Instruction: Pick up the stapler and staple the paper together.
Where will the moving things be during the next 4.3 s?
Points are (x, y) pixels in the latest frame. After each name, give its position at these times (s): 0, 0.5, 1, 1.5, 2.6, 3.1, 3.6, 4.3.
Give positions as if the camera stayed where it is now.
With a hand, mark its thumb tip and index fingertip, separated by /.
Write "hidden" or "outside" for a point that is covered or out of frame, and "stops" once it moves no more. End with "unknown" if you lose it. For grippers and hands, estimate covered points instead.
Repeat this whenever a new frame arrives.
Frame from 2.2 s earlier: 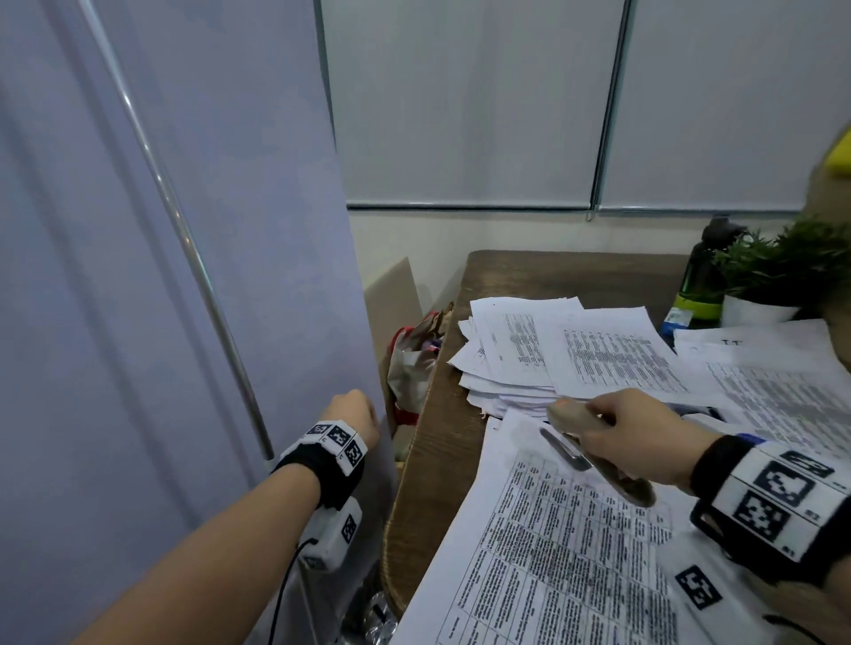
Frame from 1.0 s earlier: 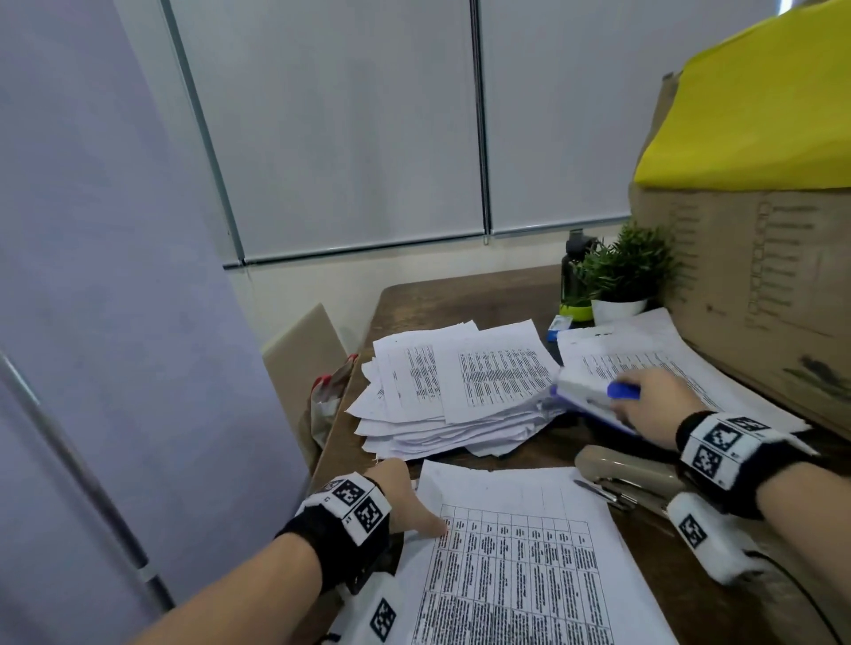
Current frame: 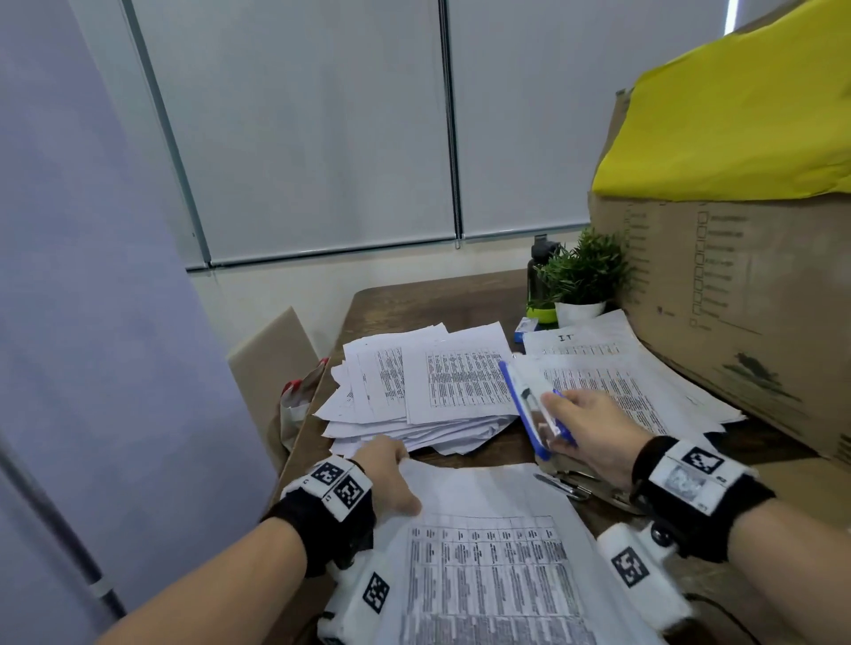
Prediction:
blue and white stapler: (536, 404) (545, 375) (526, 381) (487, 274) (512, 338) (505, 354) (505, 362) (484, 125)
set of printed sheets: (492, 572) (376, 505) (368, 454) (391, 332) (433, 356) (433, 358) (428, 363) (479, 382)
left hand: (414, 506)/(403, 471) (330, 395)/(316, 375) (298, 321)/(292, 315) (322, 186)/(299, 204) (375, 283)/(367, 285) (366, 295)/(362, 294) (357, 302)/(355, 295) (394, 304)/(399, 291)
right hand: (543, 395)/(542, 415) (531, 385)/(528, 372) (521, 417)/(499, 396) (491, 314)/(470, 288) (508, 367)/(494, 337) (502, 388)/(480, 349) (511, 393)/(487, 356) (443, 139)/(482, 108)

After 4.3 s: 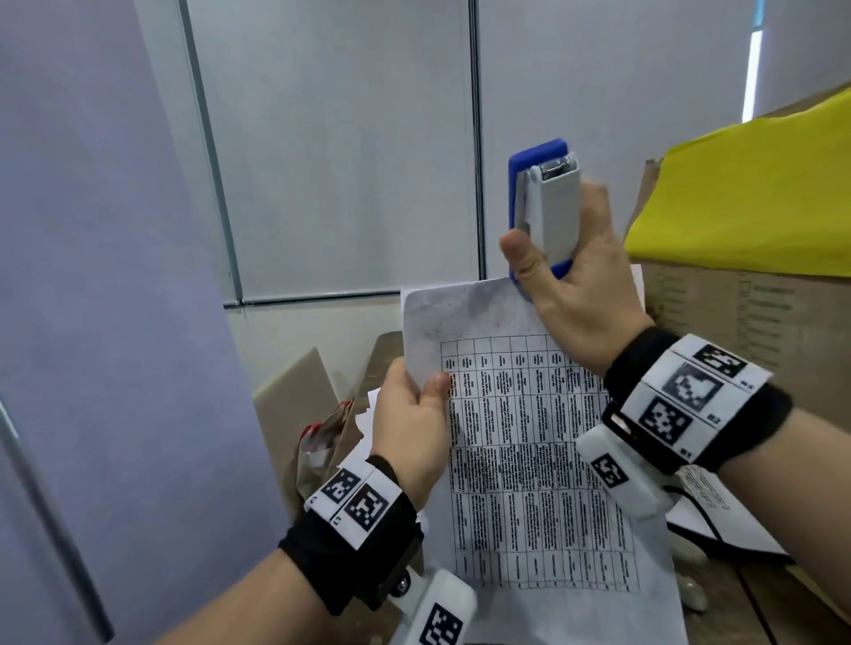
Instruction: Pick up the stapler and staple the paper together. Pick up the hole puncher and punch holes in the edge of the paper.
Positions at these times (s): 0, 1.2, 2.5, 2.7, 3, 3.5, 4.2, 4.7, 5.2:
beige metal hole puncher: (686, 565) (686, 565) (686, 565) (686, 565) (686, 565) (686, 565) (631, 511) (650, 529) (597, 604)
blue and white stapler: (545, 213) (586, 402) (655, 546) (631, 520) (612, 481) (638, 564) (629, 548) stops
set of printed sheets: (535, 465) (474, 443) (651, 457) stops
set of printed sheets: hidden hidden (494, 435) (480, 462) (480, 523) (536, 634) outside outside outside
left hand: (438, 369)/(444, 357) (391, 378)/(395, 390) (445, 461)/(446, 473) (430, 482)/(431, 496) (441, 554)/(432, 540) (464, 644)/(461, 567) outside/(484, 586) outside/(470, 591) outside/(456, 593)
right hand: (506, 225)/(542, 196) (559, 386)/(556, 403) (645, 568)/(642, 530) (628, 530)/(633, 512) (595, 490)/(627, 496) (613, 561)/(634, 561) (637, 500)/(635, 489) (640, 503)/(657, 514) (571, 507)/(577, 522)

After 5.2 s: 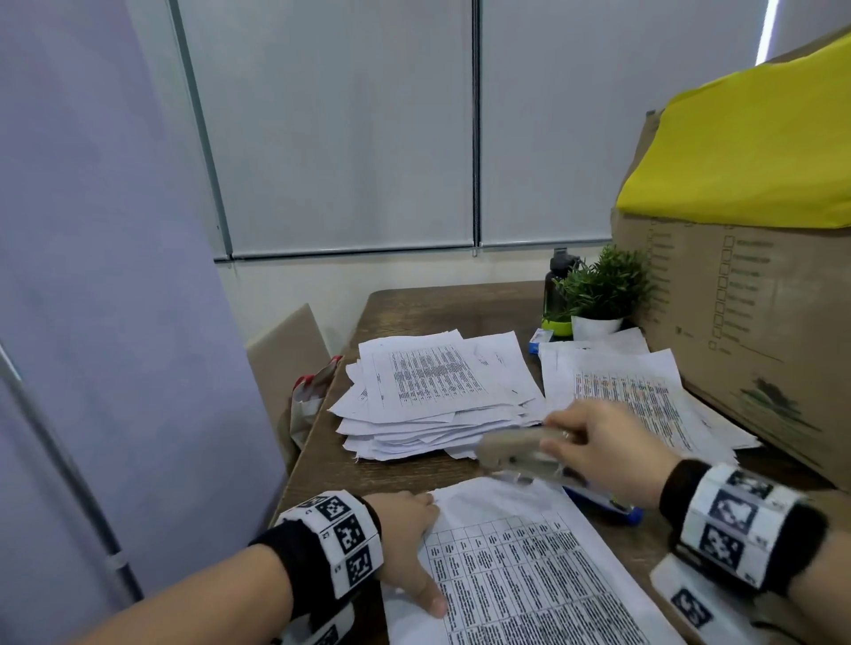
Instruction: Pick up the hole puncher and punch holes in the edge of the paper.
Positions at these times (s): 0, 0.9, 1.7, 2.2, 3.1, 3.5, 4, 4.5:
beige metal hole puncher: (535, 453) (439, 475) (407, 465) (455, 444) (495, 447) (472, 426) (481, 438) (501, 438)
left hand: (449, 614)/(436, 515) (443, 612)/(438, 505) (438, 614)/(439, 526) (446, 601)/(418, 529) (473, 587)/(484, 480) (472, 587)/(486, 478) (473, 587)/(489, 480) (467, 589)/(483, 484)
right hand: (543, 438)/(548, 451) (478, 485)/(497, 504) (478, 480)/(470, 489) (495, 450)/(519, 476) (508, 465)/(535, 496) (502, 462)/(525, 478) (506, 458)/(530, 482) (512, 449)/(521, 464)

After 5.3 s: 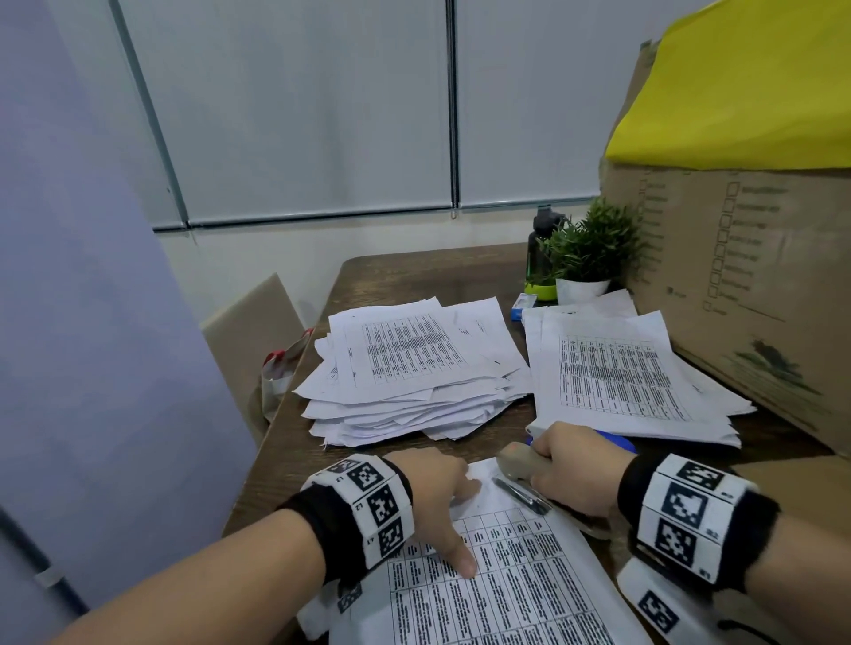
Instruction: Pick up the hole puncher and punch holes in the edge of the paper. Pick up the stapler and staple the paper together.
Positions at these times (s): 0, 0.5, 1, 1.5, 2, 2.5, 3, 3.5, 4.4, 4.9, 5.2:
beige metal hole puncher: (539, 483) (515, 468) (504, 460) (526, 446) (491, 458) (373, 479) (222, 488) (185, 558) (610, 414) (633, 429) (663, 449)
blue and white stapler: (609, 440) (609, 440) (609, 440) (609, 440) (609, 440) (609, 440) (609, 440) (609, 440) (609, 440) (578, 432) (597, 359)
set of printed sheets: (492, 579) (478, 585) (478, 585) (478, 585) (466, 601) (335, 618) (335, 618) (335, 618) (463, 568) (459, 498) (433, 472)
left hand: (474, 576)/(459, 490) (495, 579)/(459, 490) (472, 566)/(461, 480) (470, 467)/(446, 433) (323, 538)/(320, 500) (396, 478)/(386, 439) (277, 476)/(289, 477) (196, 497)/(207, 507) (376, 489)/(366, 477) (374, 411)/(364, 388) (350, 371)/(340, 350)
right hand: (531, 468)/(538, 481) (503, 448)/(524, 463) (495, 436)/(517, 459) (518, 432)/(515, 437) (497, 418)/(491, 423) (407, 449)/(394, 419) (298, 475)/(298, 477) (334, 482)/(361, 509) (594, 397)/(606, 390) (574, 420)/(583, 409) (566, 371)/(546, 347)

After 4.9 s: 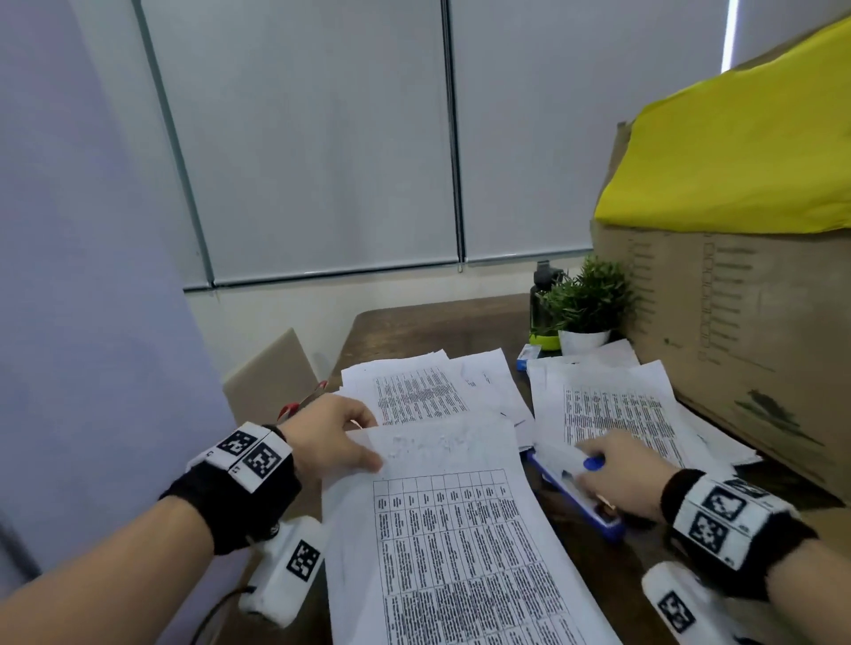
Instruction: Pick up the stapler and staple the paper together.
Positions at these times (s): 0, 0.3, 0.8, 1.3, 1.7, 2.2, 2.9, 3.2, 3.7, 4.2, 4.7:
blue and white stapler: (580, 484) (583, 413) (544, 370) (538, 384) (546, 386) (528, 403) (534, 395) (524, 406) (518, 400) stops
set of printed sheets: (452, 545) (428, 518) (436, 423) (431, 398) (437, 401) (414, 410) (399, 411) (406, 415) (413, 419) (412, 420) (418, 425)
left hand: (382, 464)/(373, 443) (360, 427)/(351, 408) (358, 345)/(370, 329) (380, 338)/(373, 321) (367, 335)/(367, 316) (347, 324)/(333, 315) (320, 323)/(329, 323) (324, 323)/(337, 312) (347, 341)/(345, 323) (346, 339)/(349, 322) (345, 348)/(345, 326)
right hand: (575, 472)/(585, 461) (558, 425)/(539, 402) (528, 385)/(506, 359) (521, 409)/(509, 371) (531, 407)/(511, 375) (518, 430)/(491, 384) (531, 417)/(496, 366) (526, 432)/(484, 387) (518, 425)/(486, 379) stops

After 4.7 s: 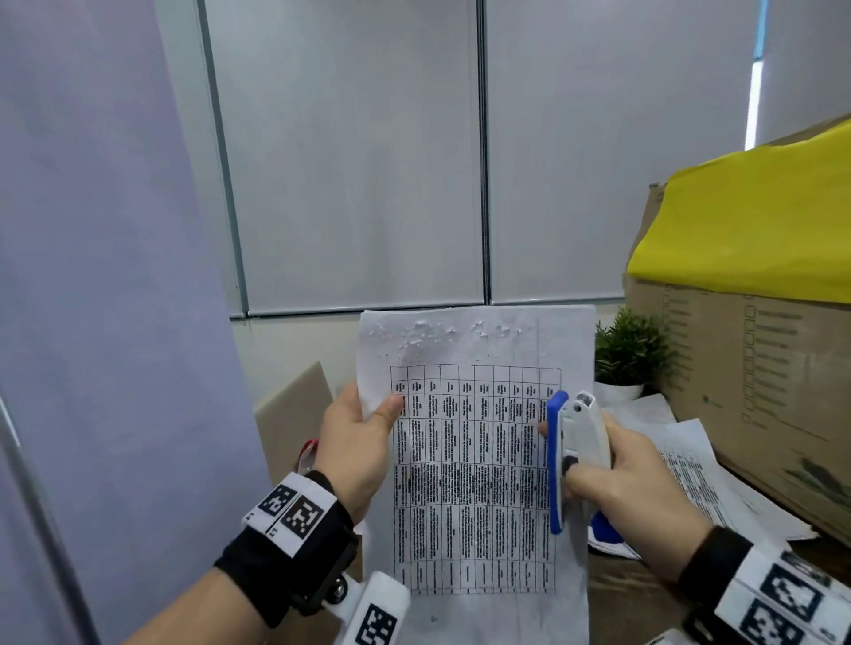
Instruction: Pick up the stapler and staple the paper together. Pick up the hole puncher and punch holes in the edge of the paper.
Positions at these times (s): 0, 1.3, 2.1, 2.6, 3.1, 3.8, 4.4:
blue and white stapler: (578, 459) (567, 278) (696, 414) (669, 451) (672, 541) (659, 512) (613, 566)
set of printed sheets: (475, 479) (530, 502) (639, 446) (651, 462) (661, 465) stops
set of printed sheets: hidden hidden (464, 414) (458, 435) (470, 477) (531, 616) (540, 628)
left hand: (396, 394)/(396, 372) (448, 413)/(454, 402) (489, 446)/(483, 442) (462, 487)/(456, 488) (455, 510)/(452, 510) outside outside/(471, 627)
right hand: (565, 483)/(540, 437) (532, 250)/(549, 263) (670, 405)/(693, 412) (648, 451)/(661, 445) (662, 561)/(643, 533) (635, 523)/(643, 515) (586, 543)/(595, 538)

